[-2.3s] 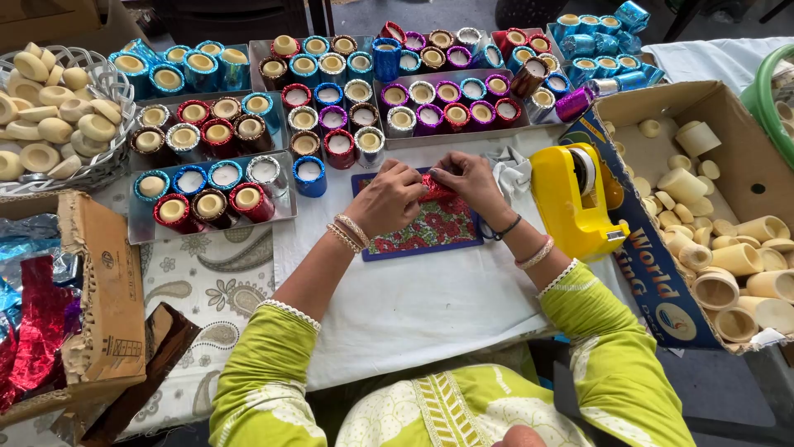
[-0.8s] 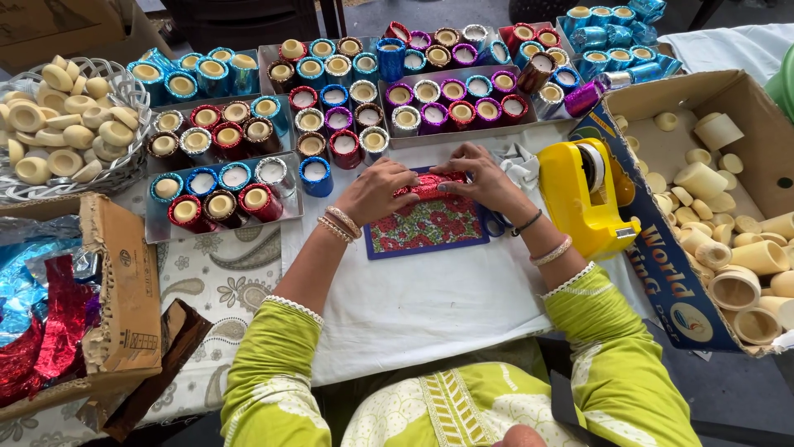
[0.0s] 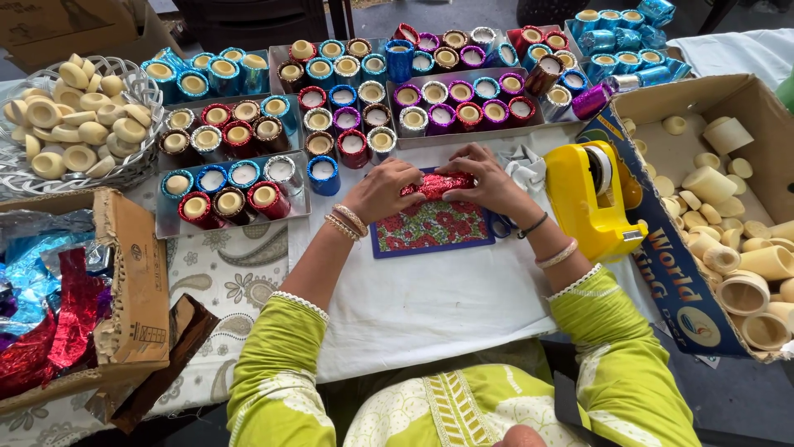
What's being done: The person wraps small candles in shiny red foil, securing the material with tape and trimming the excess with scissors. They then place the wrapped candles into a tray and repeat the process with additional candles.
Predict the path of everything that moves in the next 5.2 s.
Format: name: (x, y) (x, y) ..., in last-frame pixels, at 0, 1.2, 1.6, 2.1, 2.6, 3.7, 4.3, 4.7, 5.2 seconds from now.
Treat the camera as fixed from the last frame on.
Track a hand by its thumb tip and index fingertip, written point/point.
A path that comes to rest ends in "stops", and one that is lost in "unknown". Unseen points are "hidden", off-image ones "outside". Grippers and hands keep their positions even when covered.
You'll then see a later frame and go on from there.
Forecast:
piece of clear tape: hidden (625, 224) (633, 228) (627, 241) (573, 252) (429, 169) (429, 170) hidden hidden
left hand: (424, 198)/(417, 182) (419, 199)/(419, 184) (419, 199)/(418, 184) (417, 196)/(416, 180) (422, 197)/(417, 183) (426, 196)/(426, 176) (424, 194)/(424, 171) (422, 197)/(417, 177) (432, 201)/(422, 159)
right hand: (445, 197)/(440, 170) (623, 222)/(633, 217) (634, 226)/(653, 221) (630, 245)/(639, 242) (567, 257)/(570, 252) (431, 172)/(432, 169) (431, 174)/(434, 166) (429, 175)/(431, 167) (466, 132)/(461, 131)

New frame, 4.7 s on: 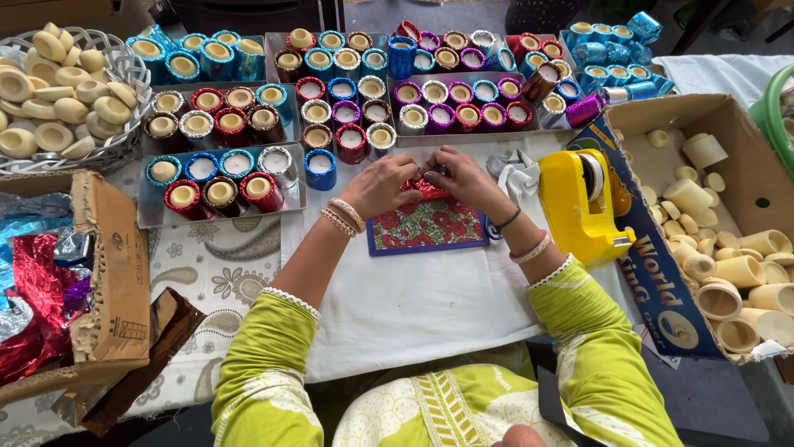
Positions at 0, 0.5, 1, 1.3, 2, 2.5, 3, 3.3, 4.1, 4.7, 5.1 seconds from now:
red foil-wrapped candle: (427, 189) (436, 184) (420, 147) (419, 158) (422, 172) stops
left hand: (419, 197)/(415, 178) (428, 202)/(421, 159) (424, 172)/(395, 123) (418, 177)/(401, 136) (420, 179)/(415, 152) (419, 178)/(407, 158) (417, 171)/(407, 147) (416, 170)/(406, 150) (404, 166)/(406, 155) (416, 170)/(413, 161) (414, 168)/(408, 160)
right hand: (426, 176)/(429, 168) (465, 135)/(460, 134) (486, 130)/(472, 124) (413, 179)/(439, 137) (427, 193)/(425, 148) (427, 182)/(428, 150) (428, 172)/(432, 142) (430, 168)/(437, 143) (434, 164)/(437, 147) (434, 165)/(433, 159) (430, 166)/(430, 156)

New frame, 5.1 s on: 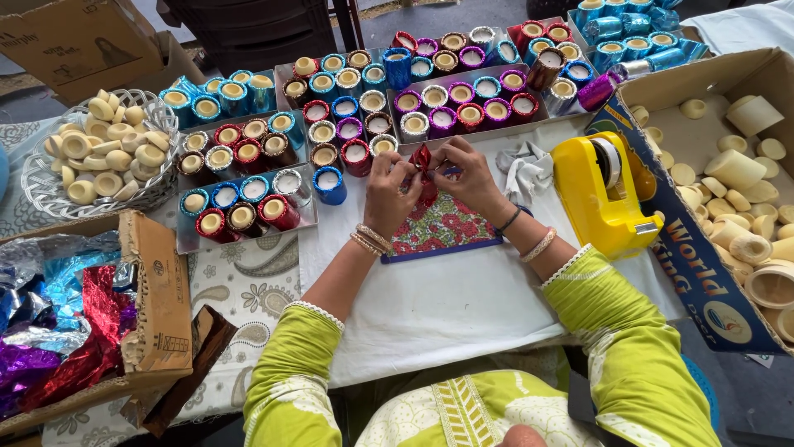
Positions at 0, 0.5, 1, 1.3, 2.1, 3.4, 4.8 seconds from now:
left hand: (419, 176)/(411, 170) (412, 175)/(407, 170) (416, 175)/(405, 160) (409, 175)/(400, 156) (401, 173)/(416, 161) (405, 184)/(413, 179) (413, 199)/(425, 178)
right hand: (434, 172)/(433, 163) (434, 174)/(428, 164) (432, 178)/(420, 168) (433, 180)/(418, 168) (431, 173)/(425, 165) (428, 173)/(432, 163) (433, 162)/(423, 147)

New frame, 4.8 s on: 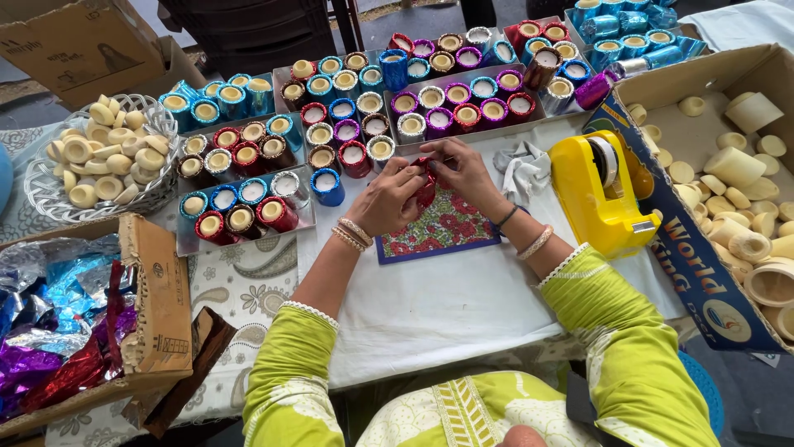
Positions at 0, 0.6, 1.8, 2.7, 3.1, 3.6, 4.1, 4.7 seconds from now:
left hand: (413, 198)/(424, 178) (412, 199)/(425, 177) (411, 199)/(426, 177) (415, 199)/(422, 184) (412, 200)/(422, 182) (427, 192)/(424, 182) (428, 194)/(420, 161) (424, 193)/(424, 172)
right hand: (433, 162)/(423, 147) (427, 165)/(420, 152) (424, 160)/(425, 142) (425, 167)/(407, 152) (424, 169)/(421, 163) (429, 176)/(424, 166) (436, 190)/(421, 177) (443, 157)/(440, 152)

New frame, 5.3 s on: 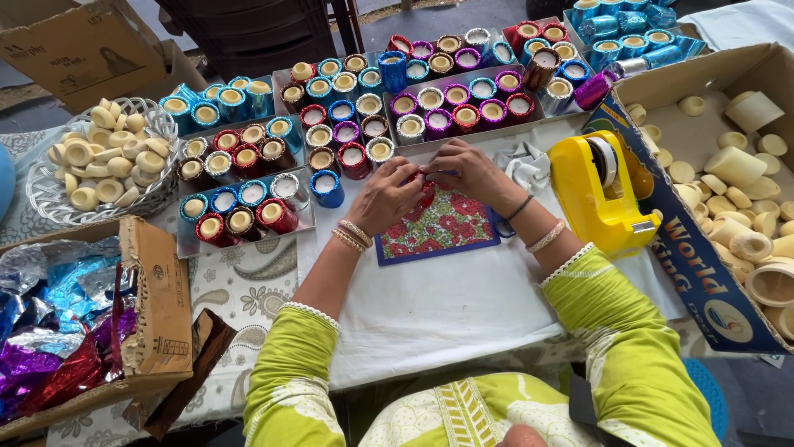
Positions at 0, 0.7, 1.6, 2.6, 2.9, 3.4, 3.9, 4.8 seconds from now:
piece of clear tape: hidden hidden hidden (622, 193) (636, 224) (640, 236) (579, 250) (422, 176)
right hand: (431, 181)/(426, 170) (430, 189)/(424, 172) (538, 157)/(536, 144) (634, 208)/(639, 203) (636, 228)/(658, 217) (640, 237)/(643, 236) (573, 251)/(580, 247) (419, 176)/(420, 170)

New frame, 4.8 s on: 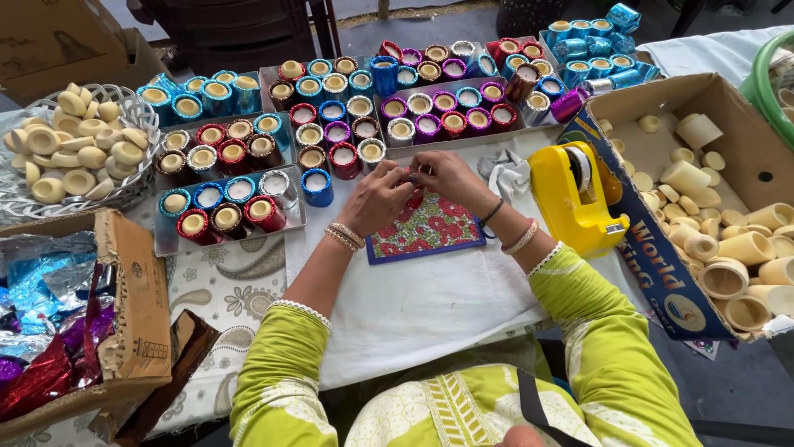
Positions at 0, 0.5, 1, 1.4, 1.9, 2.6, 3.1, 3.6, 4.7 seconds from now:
piece of clear tape: hidden hidden hidden hidden hidden hidden hidden (606, 214) (614, 237)
left hand: (410, 193)/(407, 189) (409, 196)/(409, 174) (407, 196)/(404, 182) (409, 196)/(406, 182) (410, 200)/(408, 169) (413, 198)/(407, 179) stops
right hand: (412, 175)/(413, 169) (411, 180)/(416, 151) (416, 172)/(418, 162) (421, 176)/(417, 165) (428, 169)/(420, 163) (431, 164)/(434, 152) (613, 199)/(621, 193) (603, 214)/(611, 211) (614, 240)/(624, 239)

